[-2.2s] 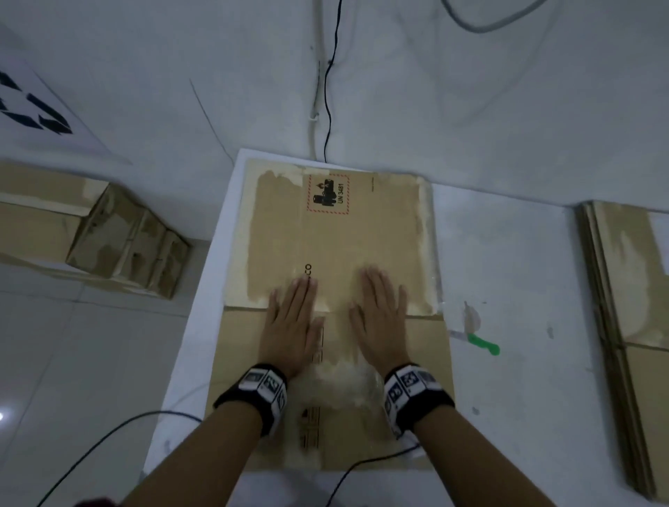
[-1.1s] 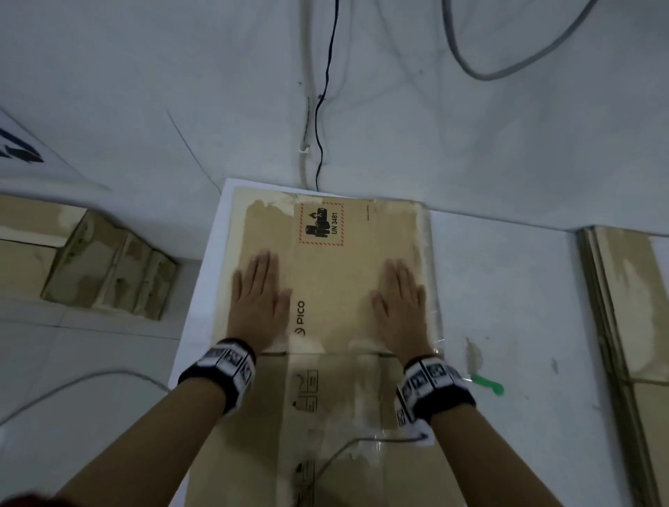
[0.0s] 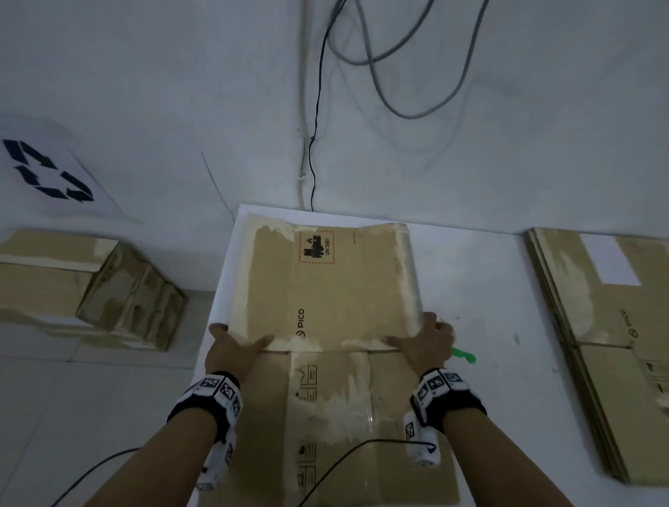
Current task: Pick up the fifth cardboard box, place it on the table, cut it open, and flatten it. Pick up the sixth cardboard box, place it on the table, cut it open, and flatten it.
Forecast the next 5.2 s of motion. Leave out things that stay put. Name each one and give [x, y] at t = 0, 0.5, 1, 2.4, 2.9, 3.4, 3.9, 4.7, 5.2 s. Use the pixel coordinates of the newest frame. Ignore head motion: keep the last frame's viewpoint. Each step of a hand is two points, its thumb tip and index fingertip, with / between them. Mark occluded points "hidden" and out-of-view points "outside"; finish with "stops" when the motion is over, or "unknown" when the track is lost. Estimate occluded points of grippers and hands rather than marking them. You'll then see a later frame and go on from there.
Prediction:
flattened PICO cardboard box: [326, 352] [334, 359] [480, 344] outside [648, 345] [655, 346] stops
left hand: [270, 337]/[227, 329] [265, 340]/[251, 323] [402, 308]/[390, 281] [606, 336]/[573, 315] [583, 336]/[552, 317] [489, 369]/[484, 351] unknown
right hand: [381, 338]/[422, 319] [421, 325]/[431, 303] [591, 332]/[603, 311] outside outside [597, 358]/[586, 343] unknown

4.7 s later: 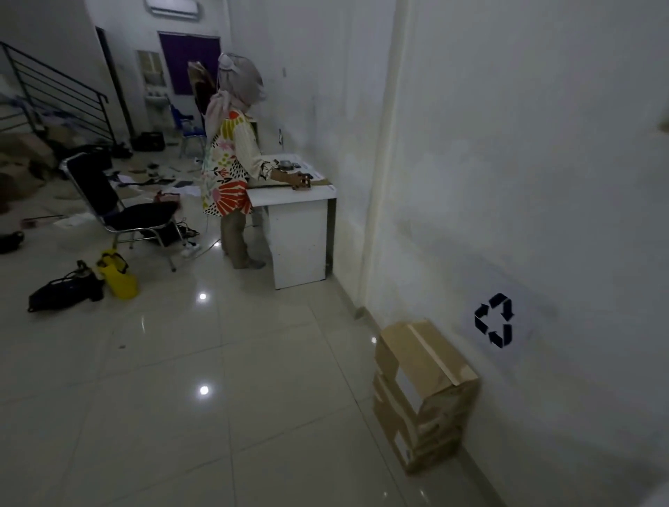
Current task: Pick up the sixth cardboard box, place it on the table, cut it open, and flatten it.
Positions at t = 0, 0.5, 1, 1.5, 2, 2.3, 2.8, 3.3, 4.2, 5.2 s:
taped cardboard box with white label: [426, 366] [426, 366] [426, 366] [420, 368] [424, 366] [456, 357] [625, 424] outside outside outside

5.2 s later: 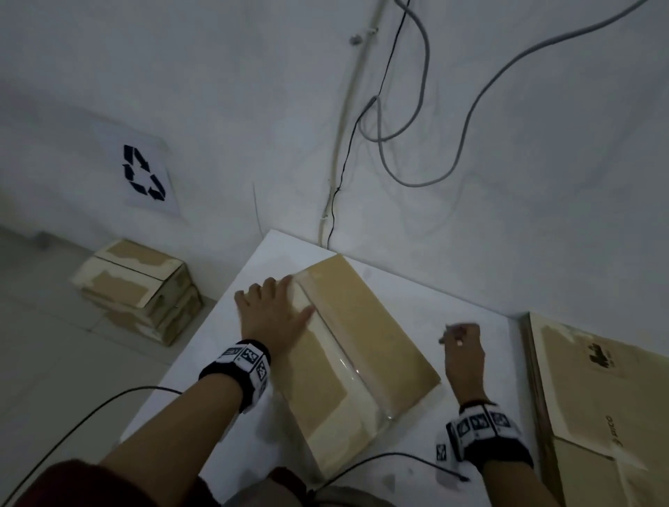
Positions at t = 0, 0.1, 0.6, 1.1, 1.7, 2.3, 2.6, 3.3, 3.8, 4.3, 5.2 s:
taped cardboard box with white label: [345, 361] [352, 368] [324, 368] [324, 366] [335, 365] [336, 367] [334, 363] [327, 363] [328, 364] [326, 363] [320, 361]
small green cutter knife: [452, 339] [430, 304] [322, 288] [320, 289] [334, 314] [347, 336] [373, 378] [411, 431] [425, 425] [441, 410] [412, 422]
left hand: [313, 306]/[287, 281] [310, 307]/[292, 285] [301, 304]/[290, 284] [301, 302]/[290, 284] [300, 302]/[289, 282] [327, 338]/[322, 312] [326, 339]/[323, 311] [375, 432]/[378, 401] [382, 454]/[385, 407] [376, 459]/[384, 407] [374, 461]/[381, 407]
right hand: [449, 332]/[451, 333] [423, 303]/[426, 306] [314, 293]/[312, 292] [309, 292]/[310, 292] [326, 319]/[325, 324] [340, 342]/[337, 346] [369, 381]/[366, 391] [397, 427]/[392, 427] [403, 429]/[401, 431] [425, 405]/[427, 410] [401, 420]/[406, 419]

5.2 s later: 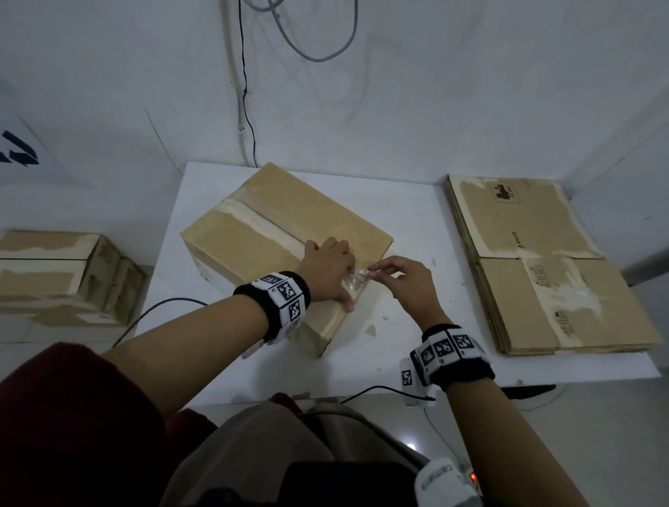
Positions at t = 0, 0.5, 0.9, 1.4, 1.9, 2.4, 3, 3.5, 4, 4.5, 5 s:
taped cardboard box with white label: [285, 253] [284, 252] [280, 253] [282, 254] [281, 255] [284, 258] [278, 248] [280, 249] [281, 248] [292, 241] [311, 243]
small green cutter knife: [376, 273] [376, 280] [373, 280] [374, 283] [366, 294] [396, 296] [384, 273] [378, 307] [375, 288] [413, 278] [404, 244]
left hand: [355, 309]/[349, 272] [357, 310]/[350, 274] [354, 310]/[349, 276] [343, 322]/[351, 277] [346, 320]/[348, 277] [338, 319]/[346, 291] [353, 271]/[331, 253] [338, 272]/[313, 264] [342, 271]/[319, 265] [352, 263]/[330, 260] [303, 243]/[276, 238]
right hand: [367, 271]/[371, 269] [365, 282]/[368, 281] [363, 280]/[369, 283] [364, 282]/[368, 285] [363, 295]/[365, 297] [394, 285]/[396, 292] [386, 273]/[385, 272] [361, 298]/[366, 296] [364, 281]/[365, 284] [405, 269]/[408, 265] [406, 252]/[404, 247]

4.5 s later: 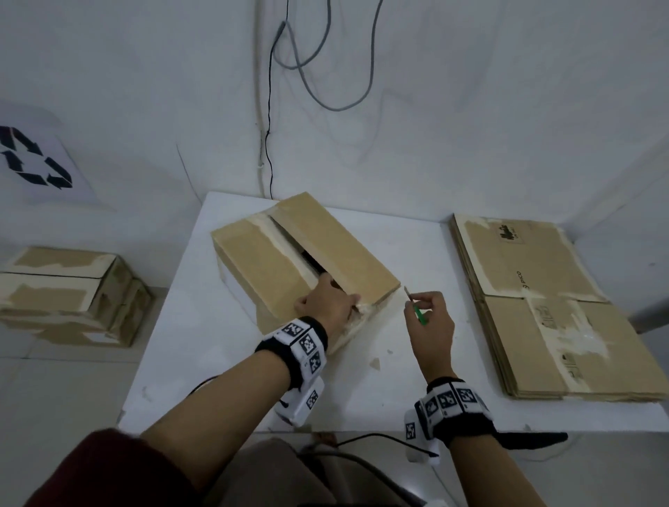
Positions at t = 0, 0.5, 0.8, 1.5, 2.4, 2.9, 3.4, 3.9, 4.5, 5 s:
taped cardboard box with white label: [303, 270] [321, 273] [320, 269] [300, 282] [301, 281] [303, 281] [302, 271] [299, 283] [303, 274] [302, 277]
small green cutter knife: [418, 312] [410, 278] [414, 270] [395, 298] [392, 285] [394, 294] [394, 305] [395, 264] [405, 267] [402, 264]
left hand: [360, 294]/[338, 290] [313, 272]/[288, 266] [309, 269]/[281, 258] [357, 320]/[348, 277] [356, 320]/[353, 278] [356, 324]/[357, 280] [361, 298]/[360, 252] [333, 335]/[344, 310] [372, 255]/[370, 255] [357, 244]/[357, 255]
right hand: [411, 303]/[414, 299] [412, 286]/[410, 281] [415, 272]/[414, 275] [395, 299]/[395, 301] [387, 289]/[384, 288] [394, 297]/[389, 293] [388, 304]/[388, 302] [401, 261]/[392, 266] [388, 262]/[391, 262] [386, 255]/[388, 257]

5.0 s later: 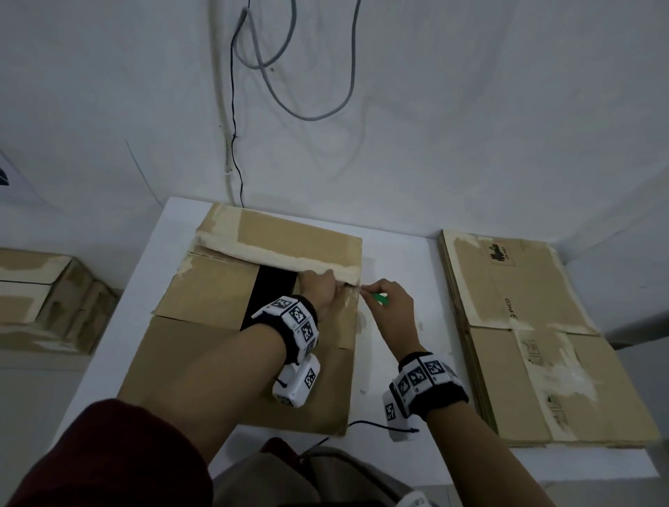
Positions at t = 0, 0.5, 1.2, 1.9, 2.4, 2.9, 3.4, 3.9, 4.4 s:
taped cardboard box with white label: [267, 308] [273, 308] [289, 298] [278, 300] [276, 303] [282, 299] [233, 288] [240, 306] [257, 307]
small green cutter knife: [379, 299] [401, 301] [392, 325] [380, 360] hidden hidden hidden hidden hidden
left hand: [330, 273]/[331, 283] [348, 251]/[346, 251] [289, 257]/[265, 202] [163, 213]/[157, 207] [195, 296]/[181, 264] [194, 287]/[189, 272] [179, 292]/[212, 324] [98, 236]/[151, 256] [291, 286]/[217, 226]
right hand: [362, 290]/[364, 292] [394, 298]/[394, 295] [337, 252]/[368, 226] [389, 242]/[375, 253] [367, 326]/[372, 315] [309, 384]/[325, 363] [271, 305]/[297, 286] [296, 292]/[315, 294] [296, 305]/[312, 298]

